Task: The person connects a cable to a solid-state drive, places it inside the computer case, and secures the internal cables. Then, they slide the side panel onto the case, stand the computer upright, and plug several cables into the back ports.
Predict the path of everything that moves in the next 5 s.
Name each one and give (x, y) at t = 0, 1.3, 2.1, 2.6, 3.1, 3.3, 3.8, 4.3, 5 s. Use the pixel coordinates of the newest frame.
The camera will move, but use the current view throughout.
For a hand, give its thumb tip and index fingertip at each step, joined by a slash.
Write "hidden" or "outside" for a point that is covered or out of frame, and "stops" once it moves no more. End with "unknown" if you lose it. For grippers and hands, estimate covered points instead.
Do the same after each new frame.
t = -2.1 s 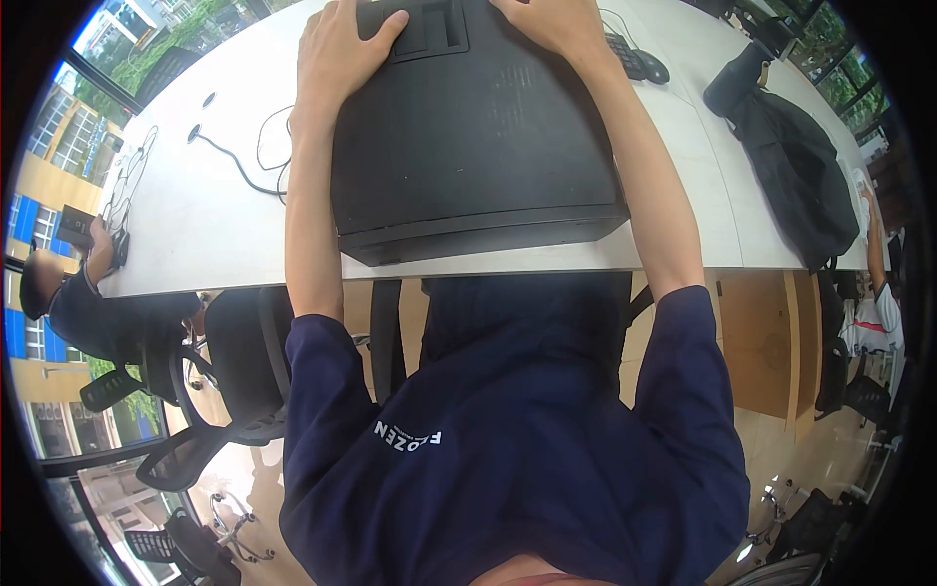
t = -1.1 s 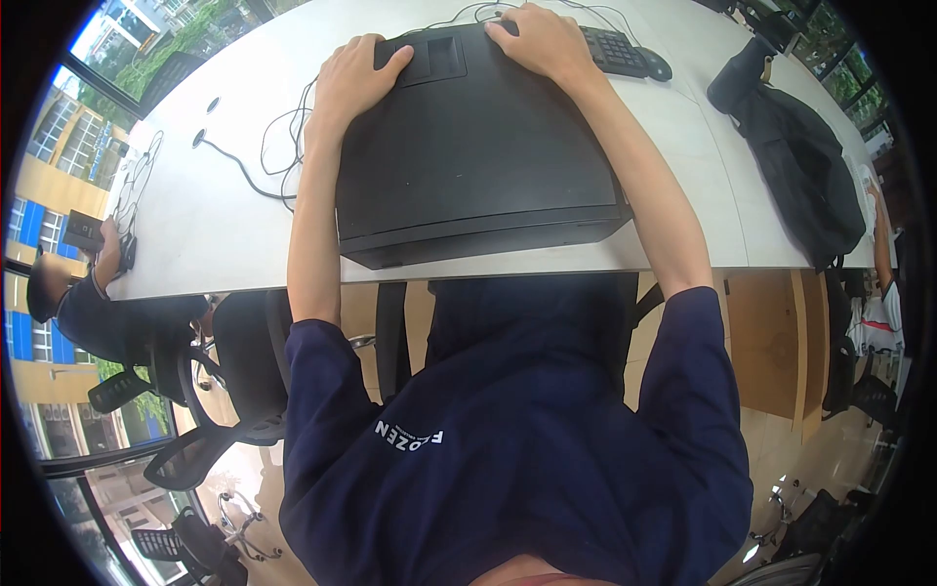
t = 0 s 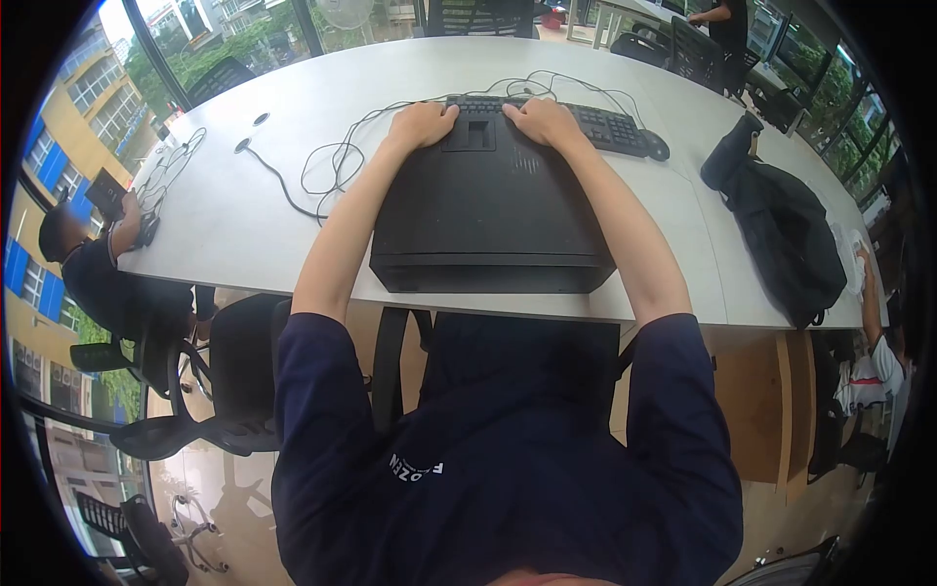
left hand: (455, 108)/(439, 121) (456, 111)/(440, 124) (456, 112)/(436, 125) (460, 112)/(440, 124) (472, 115)/(444, 128) (472, 115)/(444, 128) (469, 121)/(443, 133) (479, 129)/(443, 133) (473, 123)/(445, 131)

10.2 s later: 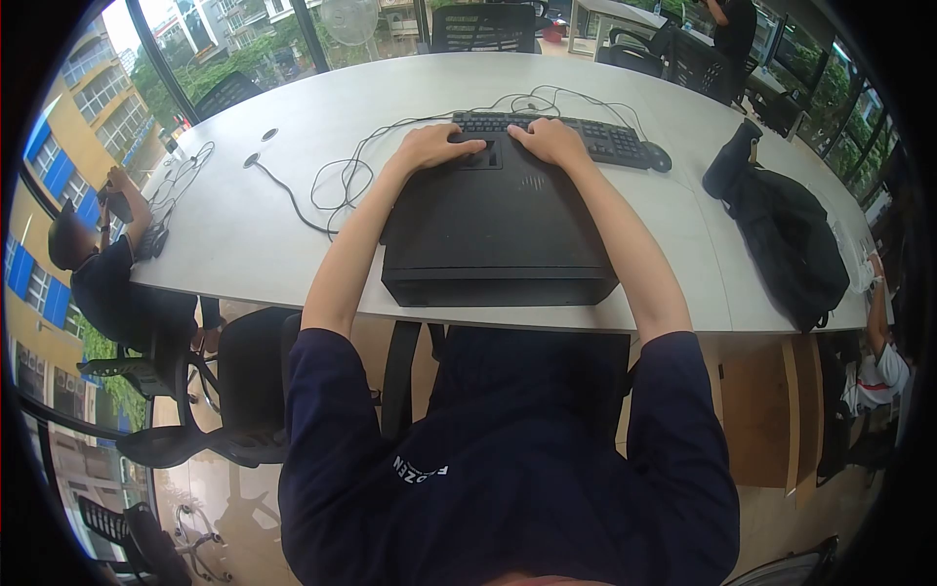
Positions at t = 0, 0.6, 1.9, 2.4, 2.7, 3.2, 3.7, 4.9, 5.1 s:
black desktop computer case: (498, 217) (498, 217) (498, 217) (502, 218) (501, 219) (498, 216) (499, 213) (541, 171) (541, 180)
left hand: (483, 147)/(455, 140) (483, 145)/(454, 144) (476, 142)/(456, 136) (429, 139)/(412, 138) (427, 143)/(421, 152) (423, 142)/(435, 160) (426, 139)/(426, 135) (434, 98)/(410, 46) (431, 114)/(405, 81)
right hand: (509, 129)/(534, 143) (510, 128)/(534, 143) (511, 130)/(534, 144) (569, 140)/(577, 148) (569, 144)/(561, 163) (567, 140)/(553, 156) (562, 144)/(552, 154) (661, 119)/(658, 97) (677, 148)/(671, 117)

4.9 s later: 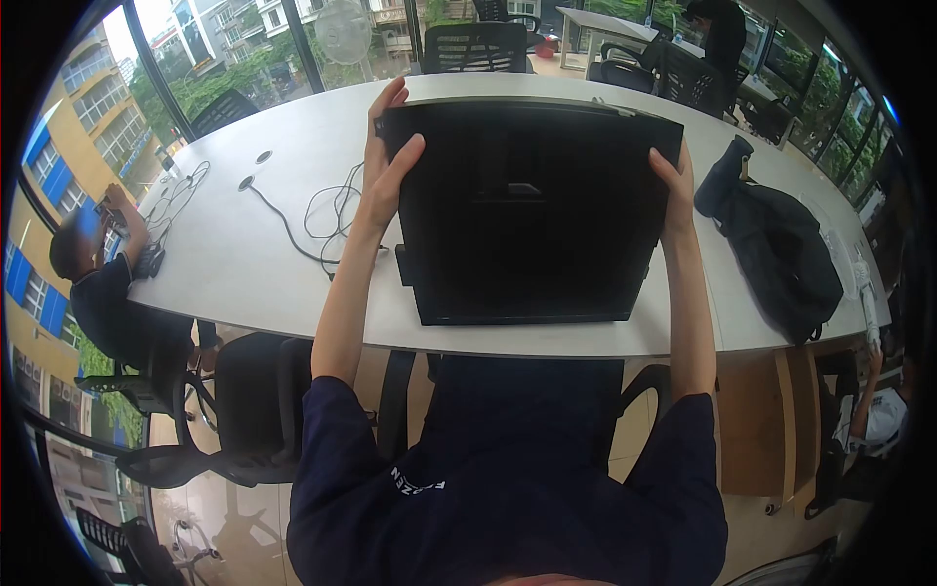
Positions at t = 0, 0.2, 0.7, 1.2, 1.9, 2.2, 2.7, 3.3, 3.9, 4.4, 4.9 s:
black desktop computer case: (527, 209) (528, 217) (534, 230) (532, 232) (537, 227) (539, 226) (549, 213) (555, 197) (557, 191) stops
left hand: (420, 136)/(396, 80) (417, 156)/(392, 116) (417, 193)/(412, 165) (418, 229)/(410, 187) (447, 258)/(412, 207) (453, 252)/(413, 202) (471, 227)/(423, 176) (493, 212)/(425, 158) (487, 218)/(423, 159) (366, 269)/(358, 247) (396, 257)/(389, 240)
right hand: (650, 149)/(648, 123) (666, 178)/(660, 144) (681, 201)/(659, 168) (693, 233)/(664, 195) (659, 268)/(652, 229) (661, 254)/(648, 218) (666, 225)/(643, 198) (664, 194)/(631, 182) (670, 196)/(637, 180) (671, 196)/(643, 180) (672, 193)/(648, 179)

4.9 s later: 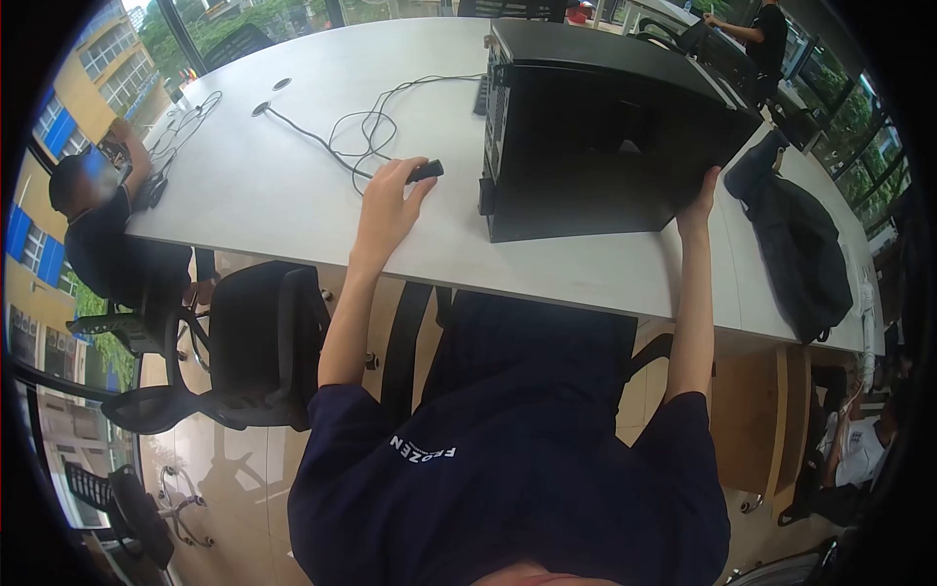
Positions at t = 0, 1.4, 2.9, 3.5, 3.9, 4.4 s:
black desktop computer case: (603, 135) (566, 134) (582, 157) (584, 162) (596, 163) (595, 158)
thick black power cable: (328, 146) (343, 154) (354, 187) (359, 189) (372, 188) (374, 183)
left hand: (433, 179)/(427, 162) (470, 183)/(469, 166) (484, 225)/(486, 207) (498, 222)/(497, 201) (502, 223)/(478, 230) (504, 222)/(477, 227)
right hand: (718, 163)/(691, 146) (491, 74)/(516, 22) (546, 101)/(544, 31) (548, 96)/(542, 28) (545, 88)/(547, 28) (549, 85)/(543, 28)

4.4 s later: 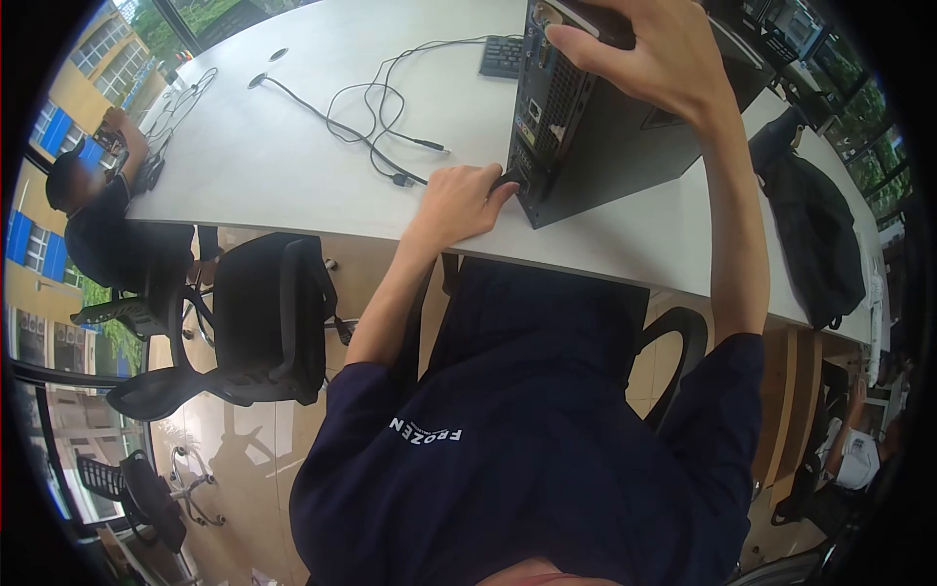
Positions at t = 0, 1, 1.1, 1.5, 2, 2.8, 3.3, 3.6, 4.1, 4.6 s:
thin black USB cable: (401, 179) (401, 179) (401, 179) (401, 175) (336, 129) (503, 129) (518, 129) stops
thin black USB cable: (432, 145) (432, 145) (432, 145) (432, 145) (432, 145) (432, 145) hidden hidden hidden (490, 161)
left hand: (513, 186)/(484, 191) (421, 167)/(424, 159) (385, 179)/(392, 159) (386, 183)/(389, 168) (323, 139)/(332, 132) (481, 135)/(485, 142) (496, 135)/(494, 137) (502, 136)/(499, 140) (498, 127)/(505, 129) (465, 161)/(477, 152)

